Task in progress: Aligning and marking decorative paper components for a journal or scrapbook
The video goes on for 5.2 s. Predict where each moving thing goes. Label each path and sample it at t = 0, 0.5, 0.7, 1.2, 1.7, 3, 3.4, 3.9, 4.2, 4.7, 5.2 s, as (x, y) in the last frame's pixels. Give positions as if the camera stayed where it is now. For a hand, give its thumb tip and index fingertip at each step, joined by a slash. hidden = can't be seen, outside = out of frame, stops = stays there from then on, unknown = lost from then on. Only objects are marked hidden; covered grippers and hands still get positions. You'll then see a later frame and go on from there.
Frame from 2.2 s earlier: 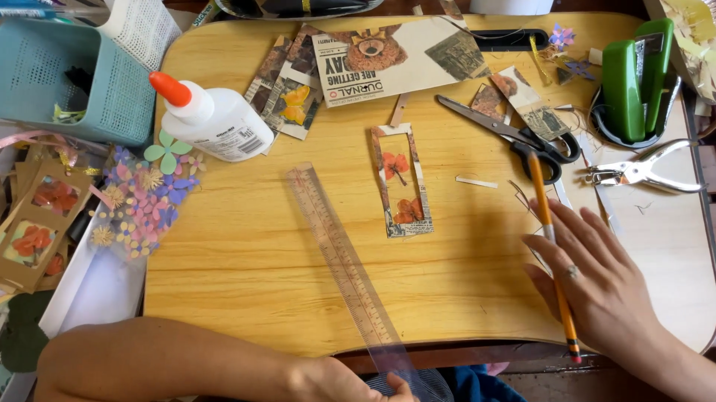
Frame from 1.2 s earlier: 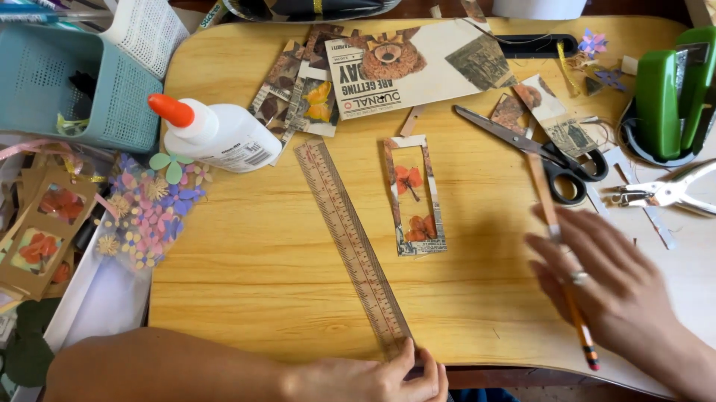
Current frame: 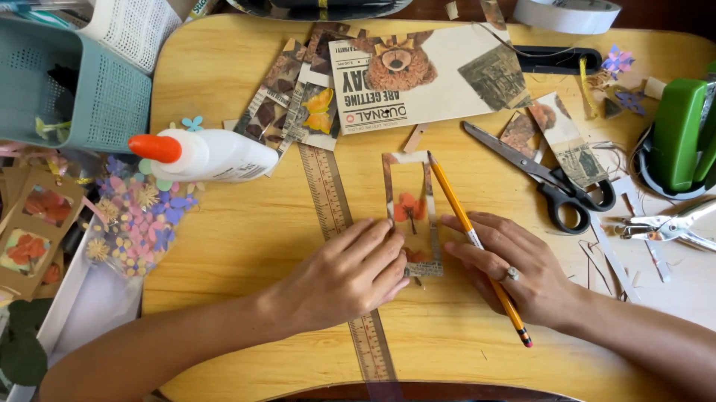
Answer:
yellow pencil: (479, 248) (485, 260) (489, 259) (497, 238) (487, 239) (485, 238) (483, 238) (479, 236) (473, 235) stops
paper frame bookmark with red pressed flowers: (412, 214) (413, 221) (416, 219) (422, 244) (414, 234) (413, 236) stops
left hand: (409, 275)/(399, 254) (406, 277)/(400, 269) (408, 275)/(400, 265) (410, 298)/(406, 288) (408, 287)/(402, 279) (395, 291)/(403, 267) (384, 268)/(414, 225) (389, 265)/(416, 230) (385, 276)/(413, 235) (384, 286)/(415, 237) (383, 283)/(415, 235)
right hand: (463, 262)/(449, 245) (477, 272)/(458, 261) (477, 263)/(463, 262) (484, 245)/(471, 236) (476, 250)/(461, 238) (472, 249)/(457, 239) (469, 248)/(456, 239) (462, 247)/(454, 237) (447, 261)/(447, 239) (441, 263)/(441, 234) (442, 262)/(440, 233)

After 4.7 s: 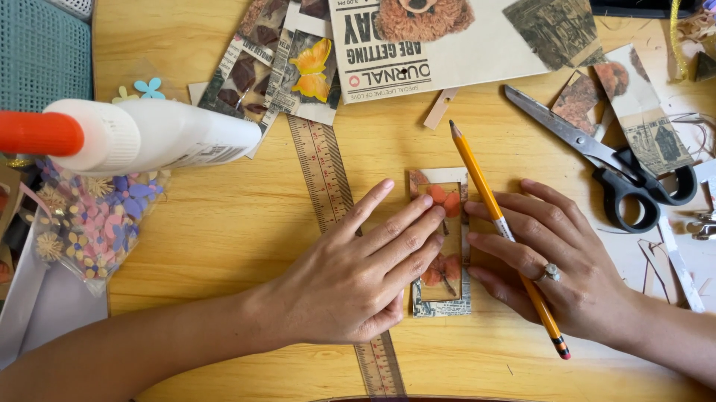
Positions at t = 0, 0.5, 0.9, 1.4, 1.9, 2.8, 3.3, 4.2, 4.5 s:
yellow pencil: (509, 239) (510, 240) (495, 235) (494, 236) (495, 236) (495, 237) (495, 238) (500, 230) (501, 230)
left hand: (398, 299)/(439, 240) (396, 294)/(439, 238) (430, 300)/(436, 240) (424, 303)/(436, 241) (422, 309)/(437, 240) stops
right hand: (471, 274)/(474, 239) (472, 273)/(473, 239) (451, 289)/(460, 231) (452, 289)/(459, 233) (455, 286)/(460, 235) (454, 287)/(462, 234) (457, 288)/(460, 235) (453, 297)/(469, 228) (454, 295)/(468, 226)

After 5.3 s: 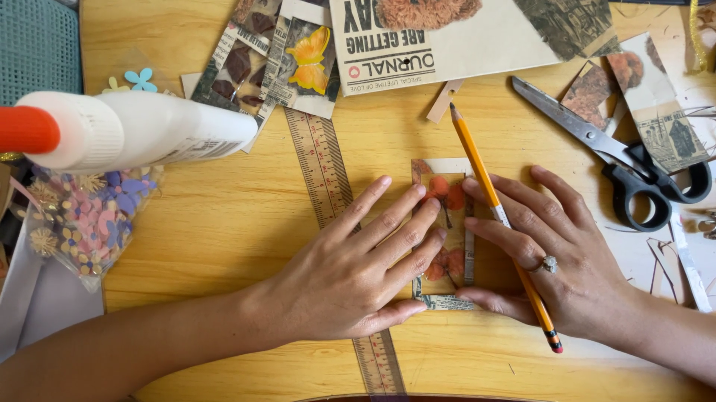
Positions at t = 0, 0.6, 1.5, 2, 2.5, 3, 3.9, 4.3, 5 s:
yellow pencil: (506, 228) (502, 230) (500, 231) (501, 231) (503, 230) (502, 230) (494, 238) (492, 239) (488, 243)
left hand: (423, 309)/(438, 235) (426, 305)/(437, 233) (428, 291)/(451, 264) (433, 300)/(453, 265) (434, 298)/(454, 265) (428, 299)/(449, 261) stops
right hand: (456, 298)/(473, 223) (452, 306)/(469, 228) (453, 315)/(467, 229) (456, 309)/(468, 229) (456, 294)/(471, 228) (457, 294)/(467, 228) (453, 293)/(459, 234) (454, 294)/(460, 238) (453, 289)/(450, 239)

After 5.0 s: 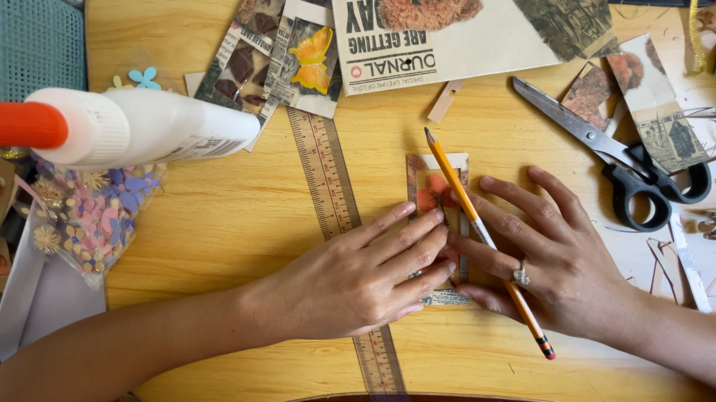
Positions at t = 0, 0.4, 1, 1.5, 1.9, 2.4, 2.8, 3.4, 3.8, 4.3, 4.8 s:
left hand: (428, 300)/(450, 263) (409, 324)/(443, 234) (425, 321)/(441, 248) (434, 324)/(413, 246) (404, 297)/(441, 256) (412, 285)/(441, 252) (410, 311)/(441, 255) (419, 316)/(440, 254) (412, 311)/(440, 253) stops
right hand: (454, 289)/(451, 238) (455, 292)/(457, 244) (456, 293)/(457, 242) (455, 293)/(455, 241) (452, 292)/(450, 233) (451, 291)/(455, 234) (452, 314)/(453, 232) (449, 314)/(454, 234) (448, 312)/(454, 230) (454, 314)/(455, 231) (457, 296)/(460, 237)

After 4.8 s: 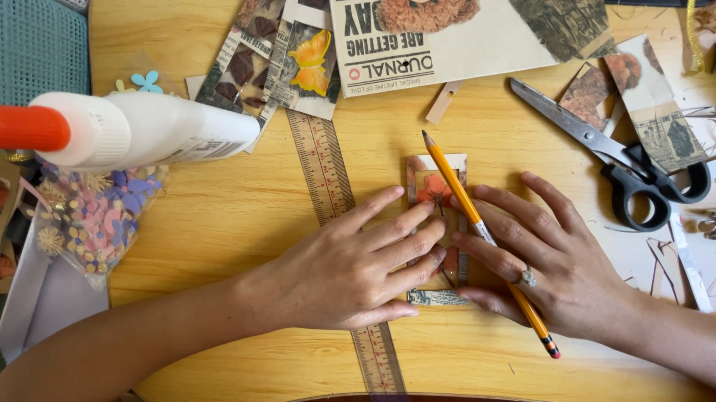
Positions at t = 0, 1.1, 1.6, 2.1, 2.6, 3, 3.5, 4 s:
yellow pencil: (490, 243) (492, 239) (521, 260) (434, 398) (486, 389) (497, 335) (533, 336) outside
paper frame bookmark with red pressed flowers: (436, 229) (438, 229) (439, 230) (439, 230) (439, 230) (439, 230) (483, 270) (570, 248)
teddy bear journal-print paper: (464, 32) (464, 32) (464, 32) (464, 32) (464, 32) (464, 32) (475, 13) hidden
left hand: (411, 311)/(438, 254) (419, 313)/(445, 252) (433, 338)/(465, 276) (438, 383)/(398, 347) (414, 379)/(435, 344) (413, 339)/(422, 273) (398, 64)/(436, 42) unknown
right hand: (455, 297)/(458, 237) (455, 293)/(458, 233) (491, 312)/(485, 264) (513, 382)/(488, 367) (505, 359)/(475, 364) (472, 378)/(457, 330) (491, 334)/(475, 302) outside

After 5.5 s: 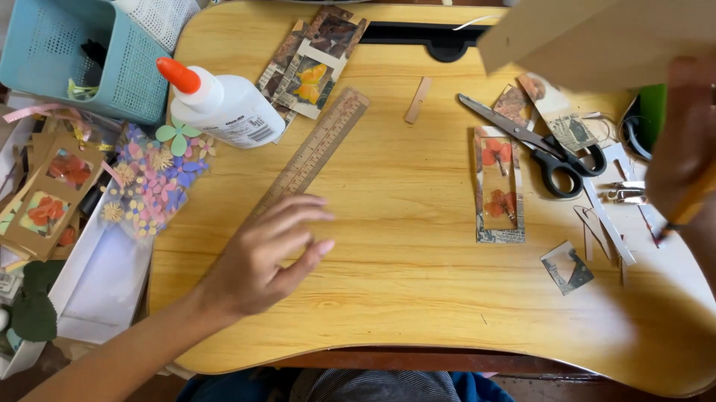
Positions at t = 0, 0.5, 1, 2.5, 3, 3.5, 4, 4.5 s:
yellow pencil: (691, 201) (545, 324) (522, 320) (617, 93) (636, 61) (579, 211) (514, 213) (510, 213)
teddy bear journal-print paper: (599, 39) (448, 233) (419, 227) (453, 156) (405, 241) (401, 237) (396, 226) (398, 218)
left hand: (327, 239)/(318, 243) (391, 228)/(387, 187) (380, 214)/(379, 176) (386, 153)/(369, 132) (364, 248)/(342, 197) (379, 295)/(379, 223) (385, 300)/(382, 186) (385, 307)/(363, 171)
right hand: (699, 68)/(680, 65) (493, 276)/(485, 262) (501, 343)/(517, 321) (672, 100)/(635, 120) (669, 219)/(646, 156) (623, 215)/(577, 201) (517, 198)/(518, 211) (521, 192)/(519, 209)

